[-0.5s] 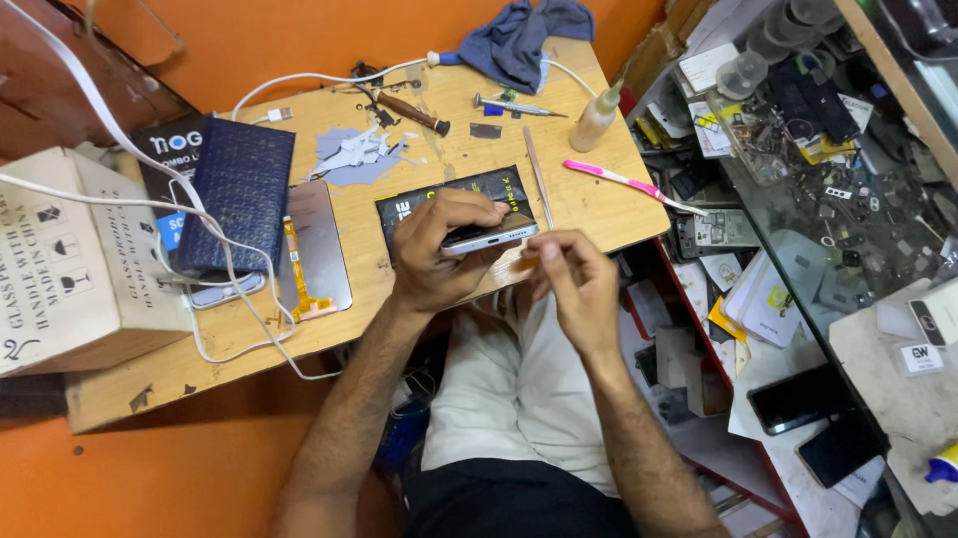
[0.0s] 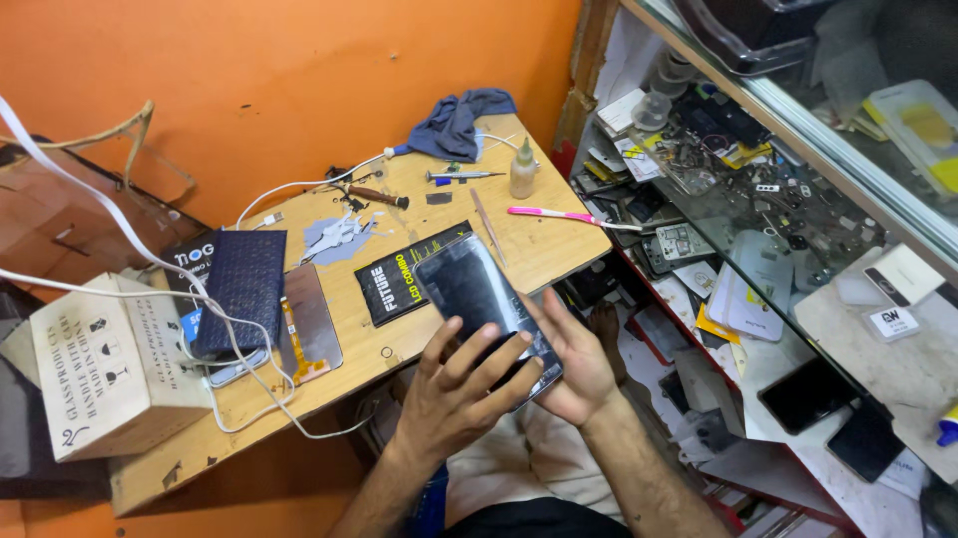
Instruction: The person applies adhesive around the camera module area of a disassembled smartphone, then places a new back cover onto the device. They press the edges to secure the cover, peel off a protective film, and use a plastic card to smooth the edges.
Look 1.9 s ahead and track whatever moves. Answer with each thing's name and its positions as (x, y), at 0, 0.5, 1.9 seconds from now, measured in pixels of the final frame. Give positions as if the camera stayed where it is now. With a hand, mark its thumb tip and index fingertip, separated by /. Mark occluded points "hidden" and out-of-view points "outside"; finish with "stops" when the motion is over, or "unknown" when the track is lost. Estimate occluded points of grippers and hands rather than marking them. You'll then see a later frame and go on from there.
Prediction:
black smartphone: (486, 320) (897, 79) hidden
left hand: (518, 378)/(540, 365) (449, 316)/(423, 279) (422, 296)/(404, 275)
right hand: (555, 287)/(492, 285) outside/(920, 16) (714, 313)/(714, 316)

